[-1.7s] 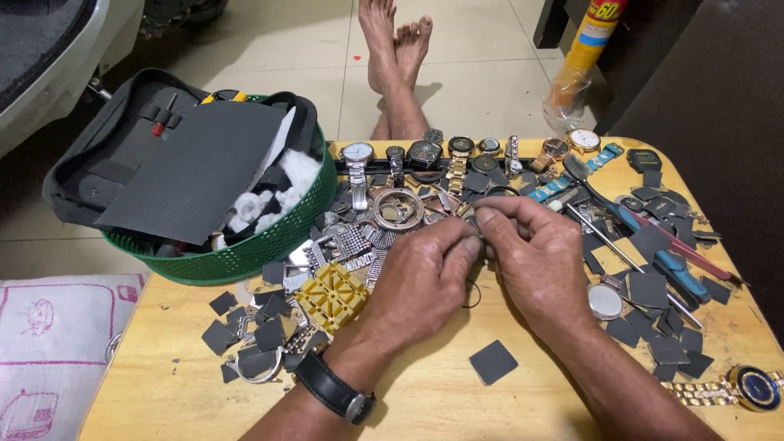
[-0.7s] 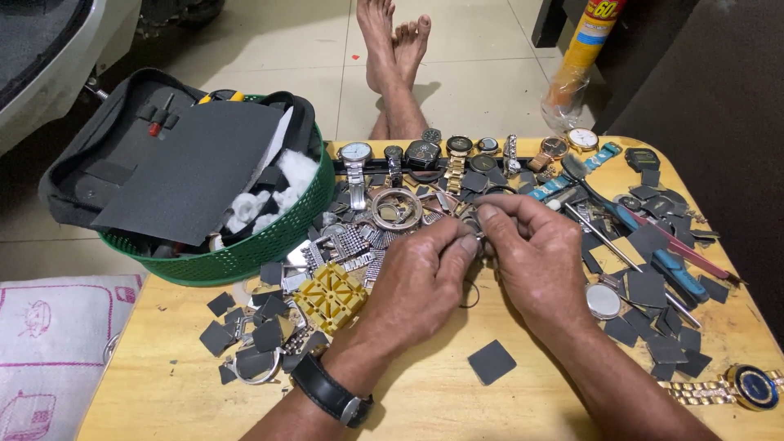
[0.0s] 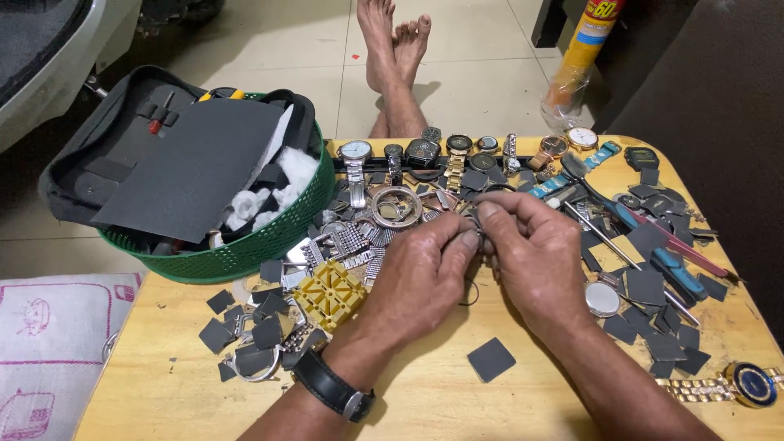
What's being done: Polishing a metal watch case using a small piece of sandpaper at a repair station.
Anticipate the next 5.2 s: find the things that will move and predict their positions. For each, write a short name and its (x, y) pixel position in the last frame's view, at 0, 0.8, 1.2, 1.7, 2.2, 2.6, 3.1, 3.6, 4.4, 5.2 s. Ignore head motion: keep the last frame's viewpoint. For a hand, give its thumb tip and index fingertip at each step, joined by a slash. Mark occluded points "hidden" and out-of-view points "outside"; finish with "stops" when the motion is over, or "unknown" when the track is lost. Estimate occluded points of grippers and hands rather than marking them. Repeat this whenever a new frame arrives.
left hand: (468, 238)/(481, 248) (480, 238)/(480, 255) (465, 225)/(479, 245) (459, 229)/(476, 230) (451, 227)/(468, 235) (465, 233)/(475, 244) (460, 232)/(473, 244) (467, 237)/(477, 247) (460, 229)/(475, 243) (453, 221)/(465, 234)

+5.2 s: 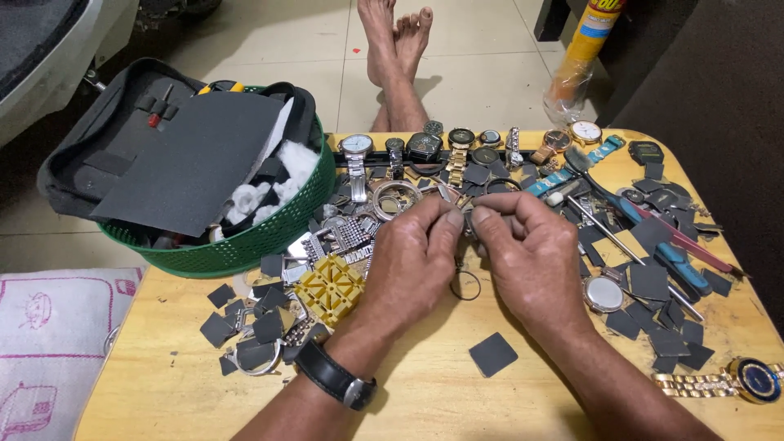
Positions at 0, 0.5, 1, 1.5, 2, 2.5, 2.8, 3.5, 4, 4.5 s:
metal watch case: (466, 218) (464, 219) (467, 219) (470, 218) (475, 220) (475, 217) (475, 215) (480, 212) stops
small folded sandpaper piece: (469, 219) (468, 219) (471, 218) (474, 212) (476, 210) (479, 207) (479, 206) (484, 217) stops
left hand: (454, 217)/(466, 231) (453, 219)/(463, 233) (458, 223)/(468, 238) (459, 224)/(471, 237) (464, 227)/(476, 239) (466, 230)/(476, 242) (468, 229)/(475, 240) (468, 236)/(478, 240) stops

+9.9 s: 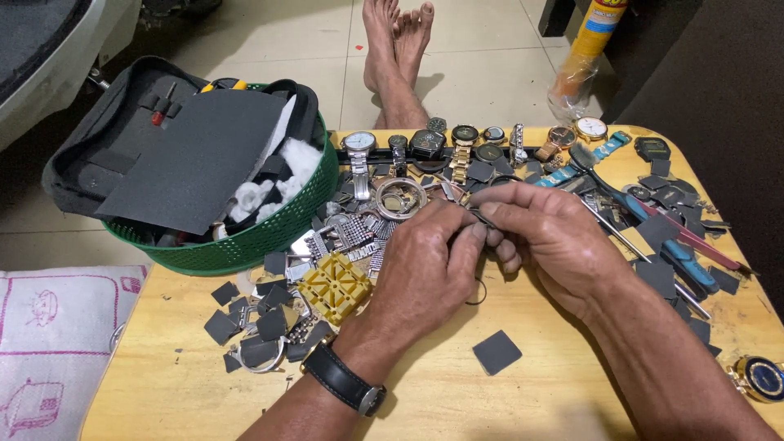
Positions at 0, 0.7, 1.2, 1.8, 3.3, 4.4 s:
left hand: (473, 233)/(481, 234) (463, 219)/(477, 223) (462, 225)/(478, 230) (459, 222)/(471, 229) stops

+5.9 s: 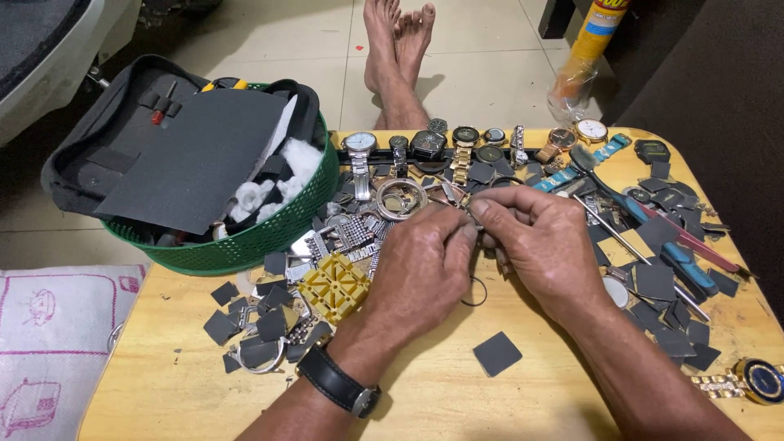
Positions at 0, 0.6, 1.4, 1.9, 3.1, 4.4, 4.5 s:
left hand: (465, 231)/(472, 241) (458, 223)/(474, 232) (461, 224)/(477, 235) (459, 225)/(476, 234) (472, 225)/(486, 239) (463, 222)/(477, 229) (459, 215)/(473, 223)
right hand: (478, 205)/(480, 199) (483, 199)/(482, 193) (482, 201)/(477, 191) (482, 207)/(474, 198) (491, 197)/(487, 182) (488, 197)/(485, 185) (484, 201)/(482, 190)

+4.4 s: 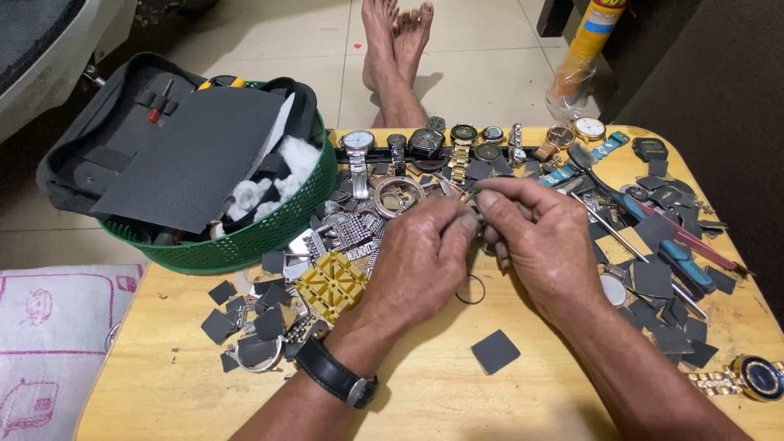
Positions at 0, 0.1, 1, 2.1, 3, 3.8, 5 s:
left hand: (462, 221)/(477, 228) (458, 214)/(473, 222) (470, 225)/(485, 235) (467, 223)/(482, 233) (474, 227)/(484, 234) (468, 222)/(482, 236) (468, 222)/(484, 243)

